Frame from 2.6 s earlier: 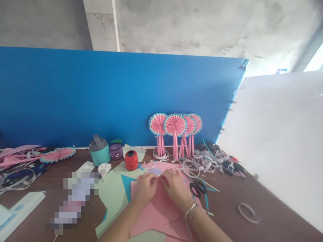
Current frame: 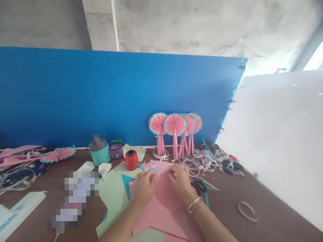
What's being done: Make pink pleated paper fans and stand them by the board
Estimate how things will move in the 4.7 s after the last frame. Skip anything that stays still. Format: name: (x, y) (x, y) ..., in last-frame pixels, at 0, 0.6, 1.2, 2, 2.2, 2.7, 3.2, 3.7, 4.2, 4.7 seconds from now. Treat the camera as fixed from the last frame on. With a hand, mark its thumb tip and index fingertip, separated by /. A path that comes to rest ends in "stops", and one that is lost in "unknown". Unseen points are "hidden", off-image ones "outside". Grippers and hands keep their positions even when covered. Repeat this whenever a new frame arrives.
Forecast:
right hand: (170, 172)/(168, 173) (168, 170)/(170, 176) (169, 170)/(169, 175) (168, 170)/(170, 175) (169, 169)/(170, 174) (163, 175)/(161, 179) (162, 176)/(159, 178) (163, 177)/(159, 178) (164, 177)/(160, 179) (163, 177)/(160, 181)

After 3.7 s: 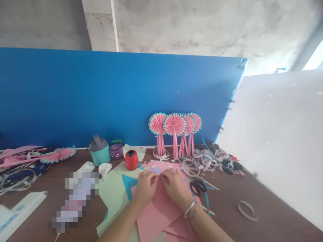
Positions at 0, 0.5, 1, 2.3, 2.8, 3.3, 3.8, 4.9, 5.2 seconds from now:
pink paper sheet: (158, 208) (158, 208) (157, 207) (157, 202) (159, 202) (160, 205) (159, 202) stops
right hand: (163, 177)/(159, 178) (164, 177)/(160, 179) (163, 176)/(160, 181) (182, 165)/(180, 165) (177, 169)/(171, 161) (165, 181)/(161, 181) (166, 177)/(162, 179) (161, 174)/(161, 180) (161, 175)/(161, 181)

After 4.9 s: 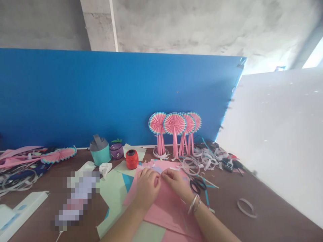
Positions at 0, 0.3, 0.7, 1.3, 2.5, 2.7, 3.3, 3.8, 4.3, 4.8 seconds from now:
pink paper sheet: (158, 200) (159, 200) (159, 200) (158, 200) (159, 200) (159, 200) (159, 200) (162, 196) (164, 205) (165, 207)
white tape backing strip: hidden hidden hidden hidden (159, 176) (159, 176) (158, 175) (136, 167) (119, 182) hidden
left hand: (157, 178)/(159, 180) (157, 179)/(159, 181) (157, 179)/(159, 182) (156, 179)/(158, 183) (156, 178)/(157, 181) (156, 177)/(157, 181) (156, 178)/(158, 181) (123, 161)/(122, 169) (111, 177)/(109, 178) (113, 165)/(115, 168)
right hand: (162, 173)/(161, 179) (161, 174)/(161, 180) (161, 174)/(161, 180) (160, 175)/(160, 181) (161, 177)/(159, 181) (161, 177)/(158, 180) (161, 176)/(159, 180) (172, 174)/(169, 176) (170, 179)/(167, 182) (169, 180)/(169, 183)

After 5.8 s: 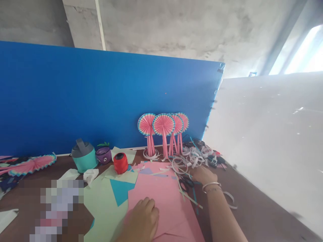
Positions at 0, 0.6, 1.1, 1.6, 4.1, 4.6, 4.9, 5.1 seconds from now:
pink paper sheet: (155, 207) (157, 209) (156, 212) (155, 210) (154, 215) stops
long blue paper strip: (194, 180) (190, 175) (170, 178) (152, 176) (141, 190) stops
left hand: (153, 216)/(156, 219) (156, 215)/(156, 222) (143, 184)/(144, 179) (134, 177)/(135, 180) (125, 193)/(128, 196) stops
right hand: (194, 175)/(194, 174) (187, 158)/(187, 159) (155, 182)/(155, 182) (171, 165)/(169, 157) (156, 183)/(158, 188) stops

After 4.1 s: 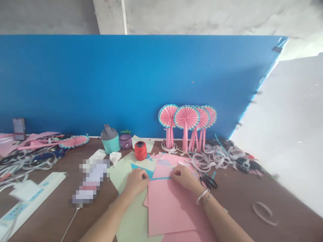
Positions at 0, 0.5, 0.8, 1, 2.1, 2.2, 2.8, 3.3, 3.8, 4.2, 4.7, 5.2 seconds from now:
pink paper sheet: (172, 205) (172, 205) (171, 205) (171, 205) (176, 201) (173, 205) (166, 212) (166, 213) stops
long blue paper strip: (160, 179) (160, 178) (160, 179) (160, 178) (167, 176) (164, 178) (157, 182) (154, 183) (150, 184) stops
short blue paper strip: hidden hidden hidden hidden hidden hidden hidden hidden (185, 171) (179, 185) (175, 178) (167, 180)
left hand: (144, 179)/(147, 182) (144, 179)/(147, 182) (144, 179)/(147, 182) (145, 179)/(147, 182) (154, 180)/(161, 175) (163, 191)/(172, 183) (160, 192)/(164, 197) (158, 200)/(171, 206) (161, 200)/(167, 205) (160, 201)/(167, 203) (159, 202)/(168, 203) (164, 182)/(166, 188)
right hand: (174, 175)/(176, 181) (174, 176)/(176, 181) (174, 176)/(175, 181) (174, 176)/(174, 179) (178, 174)/(181, 176) (176, 174)/(178, 175) (217, 165)/(217, 166) (219, 173)/(217, 170) (187, 164)/(183, 163) (178, 178)/(179, 178) (176, 180)/(171, 181) (173, 181)/(168, 183)

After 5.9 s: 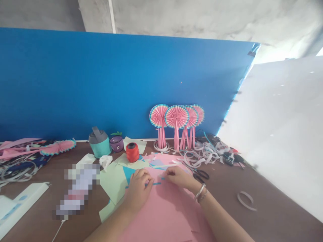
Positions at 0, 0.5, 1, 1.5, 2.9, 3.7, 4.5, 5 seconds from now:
left hand: (153, 179)/(154, 184) (157, 188)/(162, 190) (157, 188)/(161, 190) (157, 189)/(161, 190) (156, 190)/(162, 193) stops

